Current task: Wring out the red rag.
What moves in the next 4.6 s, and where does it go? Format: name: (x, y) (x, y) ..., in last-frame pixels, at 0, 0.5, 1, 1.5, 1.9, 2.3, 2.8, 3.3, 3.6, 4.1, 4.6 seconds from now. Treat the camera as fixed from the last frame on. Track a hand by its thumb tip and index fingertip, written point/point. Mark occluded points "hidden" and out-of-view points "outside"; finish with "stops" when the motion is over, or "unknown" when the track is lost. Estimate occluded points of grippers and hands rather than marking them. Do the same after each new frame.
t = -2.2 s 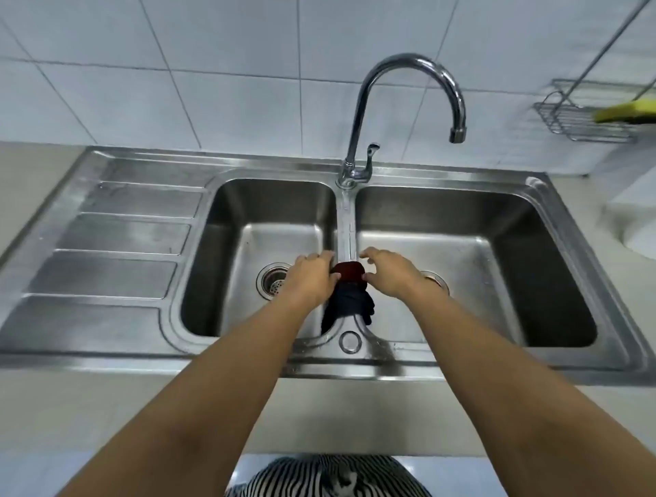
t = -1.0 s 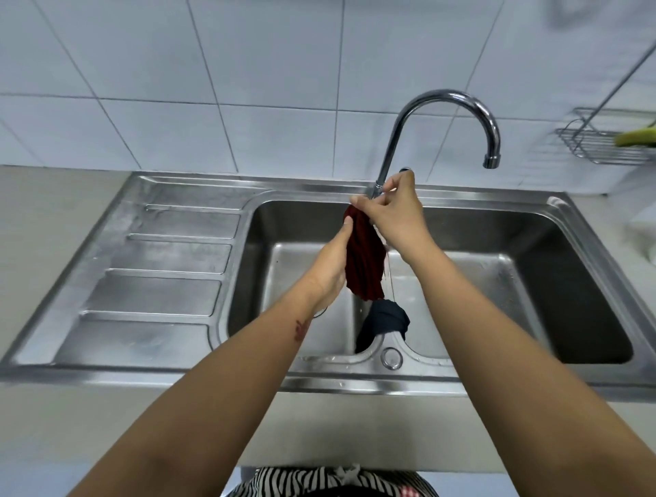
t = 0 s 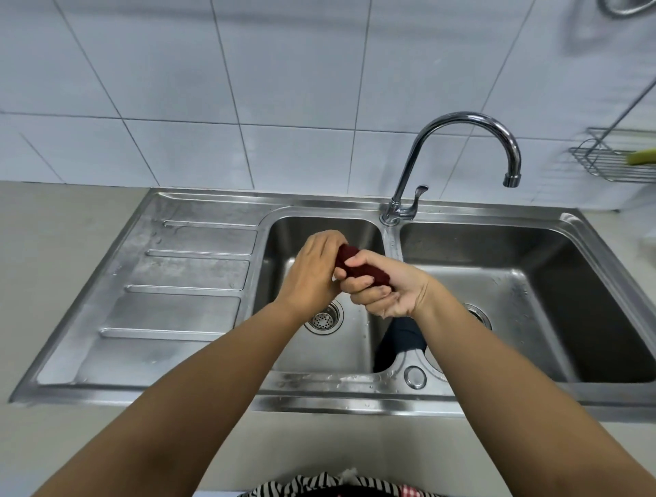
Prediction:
red rag: (355, 262) (347, 268) (349, 274) (348, 270) (342, 271) (331, 259) (345, 259) (344, 247) (336, 263) (336, 259) (334, 268)
left hand: (349, 270)/(342, 245) (329, 261)/(328, 254) (355, 299)/(343, 294) (346, 295)/(340, 286) (320, 257)/(325, 245) (324, 239)/(316, 227) (338, 285)/(336, 280) (362, 273)/(338, 278) (337, 277)/(328, 269) (308, 244)/(317, 233) (312, 258)/(312, 257)
right hand: (341, 267)/(342, 278) (351, 295)/(365, 292) (355, 265)/(356, 260) (355, 273)/(362, 261) (339, 276)/(335, 279) (323, 293)/(340, 290) (347, 252)/(356, 243) (342, 238)/(350, 236) (342, 276)/(351, 257) (327, 282)/(326, 279) (341, 281)/(353, 281)

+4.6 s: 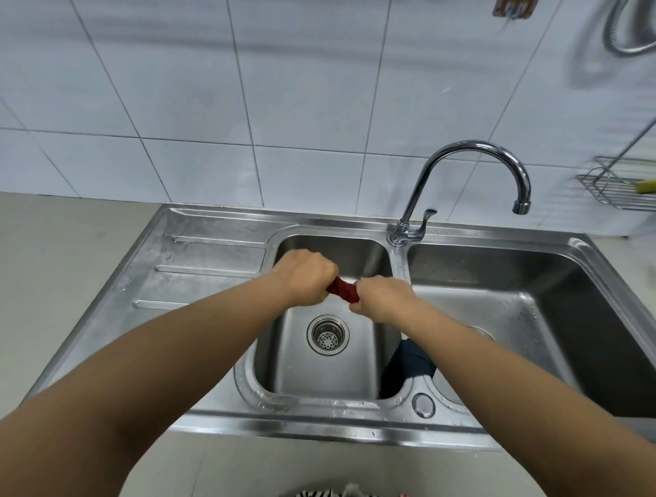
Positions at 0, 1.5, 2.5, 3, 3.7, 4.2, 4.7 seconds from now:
red rag: (343, 290) (335, 259) (339, 260) (330, 264) (344, 245) (333, 270) (335, 239)
left hand: (322, 280)/(321, 278) (329, 253)/(335, 270) (331, 232)/(336, 232) (341, 228)/(326, 223) (325, 234)/(309, 232) (298, 216)/(307, 220) (272, 185)/(270, 186)
right hand: (350, 304)/(362, 304) (355, 249)/(361, 245) (357, 237)/(359, 237) (369, 212)/(370, 215) (402, 197)/(404, 204) (395, 246)/(394, 240) (401, 231)/(404, 227)

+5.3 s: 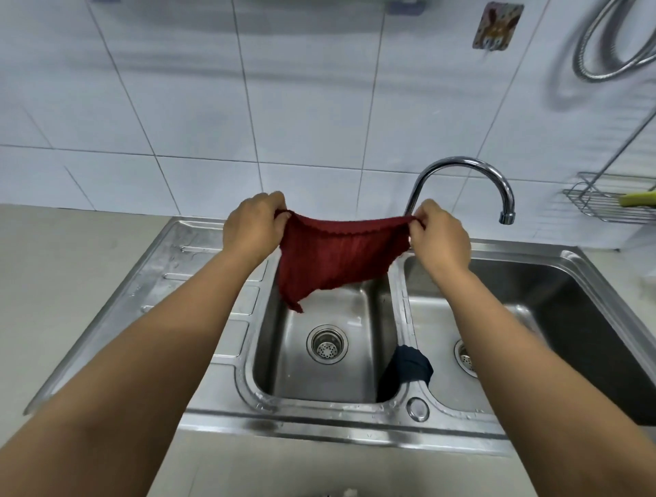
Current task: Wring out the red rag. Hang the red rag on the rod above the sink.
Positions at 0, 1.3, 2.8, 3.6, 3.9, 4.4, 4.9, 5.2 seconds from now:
red rag: (338, 253) (260, 204) (207, 40) (188, 33) (180, 35) (187, 35) (185, 36) (182, 37)
left hand: (282, 205)/(275, 210) (183, 142)/(176, 145) outside outside outside (131, 35)/(115, 42) (129, 58)/(124, 69) (115, 61)/(114, 72)
right hand: (412, 223)/(413, 225) (338, 160)/(341, 165) outside outside outside (226, 49)/(259, 54) (243, 74)/(254, 81) (243, 82)/(252, 78)

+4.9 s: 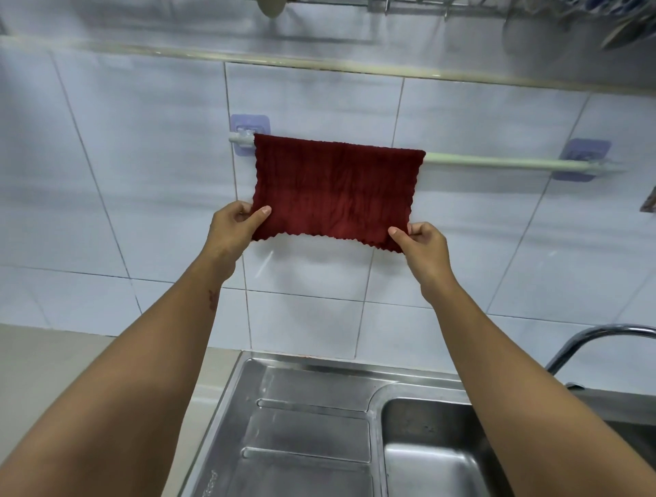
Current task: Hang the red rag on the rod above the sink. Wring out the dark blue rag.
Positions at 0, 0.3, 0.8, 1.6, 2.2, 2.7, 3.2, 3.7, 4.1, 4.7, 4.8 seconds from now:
red rag: (334, 191) (330, 191) (330, 190) (336, 213) stops
left hand: (268, 209)/(261, 220) (252, 211)/(249, 222) (246, 221)/(244, 229) (384, 450)/(370, 447) outside outside outside (544, 462)/(574, 495) outside/(511, 469) (511, 493)/(517, 483) outside/(509, 487)
right hand: (391, 228)/(402, 235) (387, 235)/(396, 230) (391, 243)/(396, 245) (471, 447)/(469, 446) outside outside outside outside outside outside outside

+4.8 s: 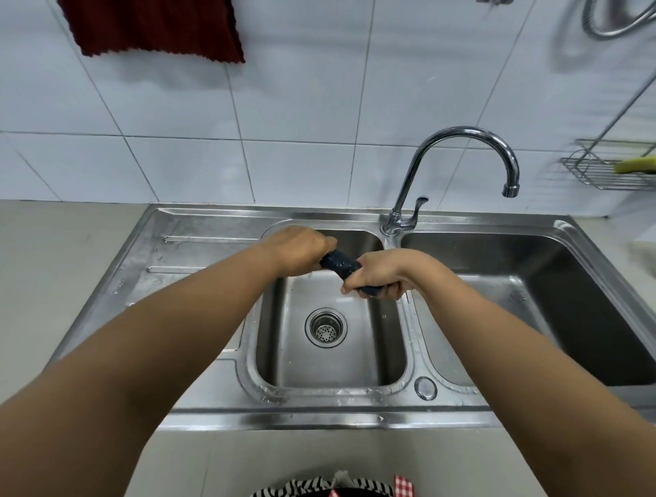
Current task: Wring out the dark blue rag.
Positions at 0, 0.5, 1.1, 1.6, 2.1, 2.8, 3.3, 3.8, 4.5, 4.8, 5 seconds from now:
dark blue rag: (345, 266) (346, 273) (346, 261) (347, 267) (340, 251) (345, 267) (353, 265) (344, 272) (342, 256) (348, 256) (353, 242)
left hand: (323, 260)/(324, 255) (348, 295)/(337, 292) (340, 283)/(334, 273) (316, 249)/(323, 239) (321, 233)/(322, 232) (353, 291)/(342, 281) (351, 285)/(345, 276) (313, 251)/(318, 239) (326, 258)/(318, 252) (349, 278)/(339, 274) (364, 267)/(344, 263)
right hand: (345, 292)/(360, 288) (349, 266)/(352, 257) (348, 269)/(358, 256) (334, 265)/(339, 266) (337, 282)/(353, 281) (346, 258)/(351, 252) (362, 263)/(367, 255) (343, 264)/(339, 280) (350, 274)/(361, 274) (355, 247)/(357, 240) (352, 236)/(355, 229)

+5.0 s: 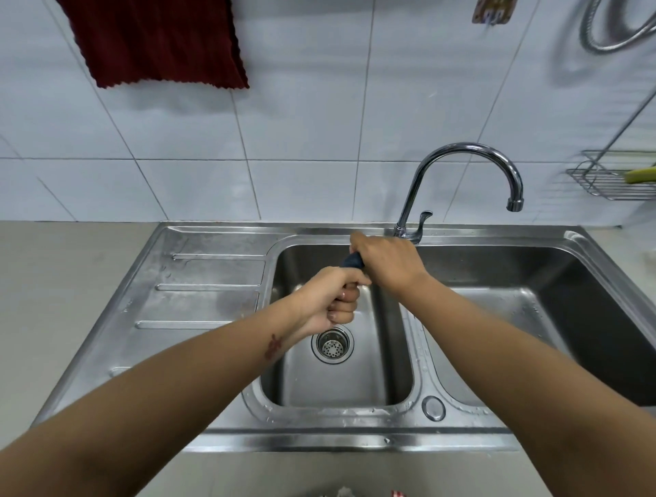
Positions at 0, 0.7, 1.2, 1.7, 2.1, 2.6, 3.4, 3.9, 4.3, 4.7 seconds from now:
dark blue rag: (354, 261) (358, 253) (345, 242) (341, 256) (351, 247) (340, 255) (334, 254) (344, 260) (345, 238) (351, 230)
left hand: (366, 286)/(346, 282) (366, 254)/(352, 272) (327, 241)/(329, 252) (332, 227)/(329, 233) (334, 234)/(327, 236) (338, 206)/(328, 213) (304, 210)/(291, 218) (283, 228)/(288, 226) (267, 181)/(272, 180) (275, 183)/(267, 192)
right hand: (355, 254)/(357, 246) (365, 257)/(369, 237) (365, 233)/(370, 238) (348, 226)/(353, 231) (370, 220)/(372, 224) (346, 239)/(351, 233) (378, 232)/(384, 232) (417, 217)/(415, 213) (443, 185)/(433, 190) (443, 194)/(437, 198)

